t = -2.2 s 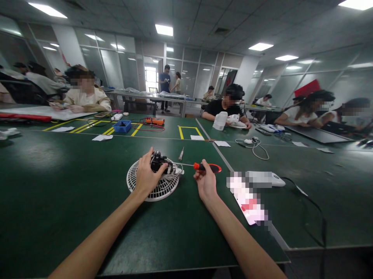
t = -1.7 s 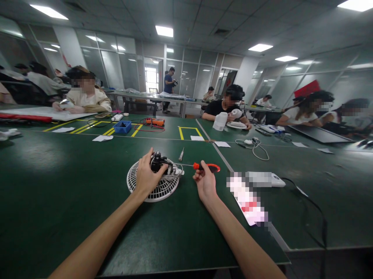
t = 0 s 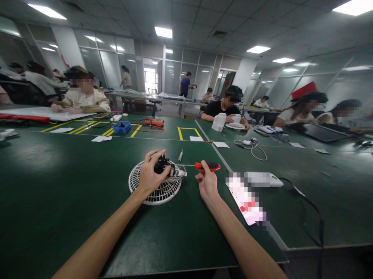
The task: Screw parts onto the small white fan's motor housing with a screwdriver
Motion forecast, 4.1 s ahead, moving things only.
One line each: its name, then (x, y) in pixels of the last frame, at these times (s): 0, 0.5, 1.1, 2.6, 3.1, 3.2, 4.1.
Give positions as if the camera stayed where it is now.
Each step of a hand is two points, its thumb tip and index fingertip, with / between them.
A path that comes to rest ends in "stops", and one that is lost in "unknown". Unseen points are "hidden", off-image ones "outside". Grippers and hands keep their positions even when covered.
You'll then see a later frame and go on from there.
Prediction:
right hand: (200, 159)/(204, 166) (204, 165)/(206, 166) (200, 162)/(203, 166) (199, 160)/(202, 167) (203, 163)/(205, 164) (202, 161)/(205, 164) (199, 161)/(204, 162)

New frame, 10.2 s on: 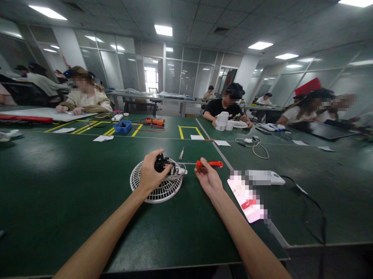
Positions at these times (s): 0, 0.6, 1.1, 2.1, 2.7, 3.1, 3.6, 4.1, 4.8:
right hand: (199, 159)/(203, 159) (205, 154)/(205, 160) (202, 157)/(206, 161) (201, 158)/(206, 162) stops

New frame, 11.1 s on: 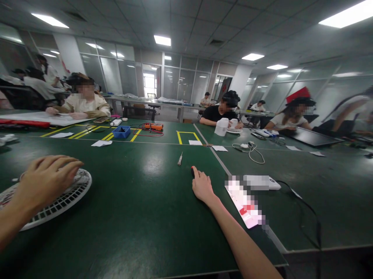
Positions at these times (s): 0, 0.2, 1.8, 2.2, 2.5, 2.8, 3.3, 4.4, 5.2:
small white fan with black motor: hidden (38, 194) hidden (87, 178) (136, 169) (154, 168) (153, 169) (154, 174) (153, 175)
right hand: (195, 180)/(193, 168) (196, 180)/(193, 167) (162, 180)/(159, 179) (163, 180)/(162, 181) (170, 172)/(166, 174) (182, 165)/(180, 166) (180, 164)/(178, 165) (169, 175)/(165, 174) (168, 177)/(164, 172)

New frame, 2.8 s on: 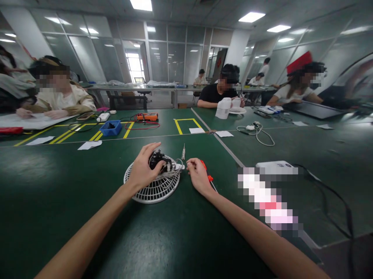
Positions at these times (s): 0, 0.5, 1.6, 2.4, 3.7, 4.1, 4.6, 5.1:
small white fan with black motor: (154, 175) (154, 177) (157, 183) stops
orange and black screwdriver: (210, 178) (210, 178) (210, 178) (210, 178) (206, 174) (200, 181) (200, 183) (203, 177)
left hand: (161, 160)/(160, 144) (164, 167)/(161, 149) (168, 182)/(173, 173) (166, 181)/(166, 178) (163, 183)/(164, 182) (163, 183)/(163, 181) (163, 182)/(163, 182) (161, 181)/(162, 179)
right hand: (187, 163)/(185, 164) (185, 162)/(183, 163) (174, 181)/(170, 179) (174, 183)/(168, 177) (199, 172)/(204, 162) (191, 170)/(194, 163) (191, 167)/(198, 155) (206, 162)/(207, 167)

